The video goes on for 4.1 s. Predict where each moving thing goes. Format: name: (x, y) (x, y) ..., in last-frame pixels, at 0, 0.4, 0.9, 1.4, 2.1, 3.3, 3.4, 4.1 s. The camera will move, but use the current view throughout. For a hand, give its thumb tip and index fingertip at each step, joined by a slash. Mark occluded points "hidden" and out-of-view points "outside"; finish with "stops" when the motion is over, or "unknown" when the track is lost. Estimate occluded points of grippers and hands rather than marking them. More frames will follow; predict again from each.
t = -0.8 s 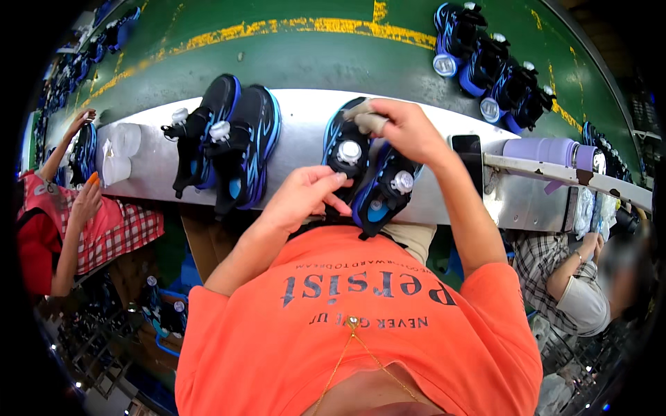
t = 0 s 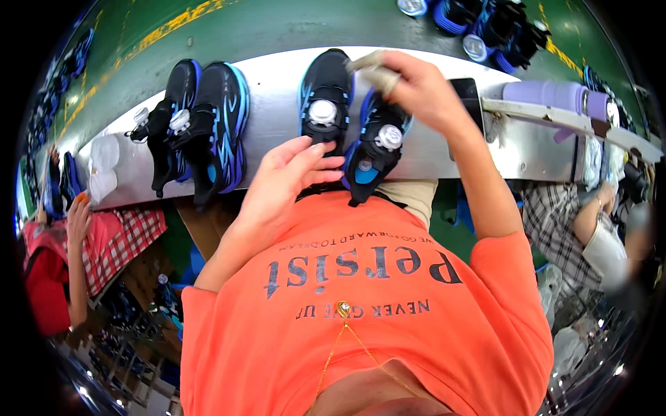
black and blue sneaker with dial: (325, 109) (333, 107) (333, 107) (333, 107) outside outside stops
black and blue sneaker with dial: (377, 144) (388, 126) (383, 135) (379, 136) outside outside stops
black and blue sneaker with dial: hidden hidden hidden hidden outside (321, 75) stops
black and blue sneaker with dial: (457, 12) (457, 12) (457, 12) (457, 12) outside (377, 132) (379, 132) (383, 134)
left hand: (324, 140)/(337, 140) (371, 167)/(381, 168) (338, 187)/(350, 167) (335, 200)/(347, 164) outside (337, 127)/(338, 115) (337, 124)/(339, 112) (365, 147)/(362, 155)
right hand: (353, 97)/(345, 81) (398, 148)/(384, 123) (416, 114)/(406, 95) (411, 137)/(400, 105) outside (368, 142)/(358, 101) (369, 146)/(358, 106) (381, 140)/(376, 118)

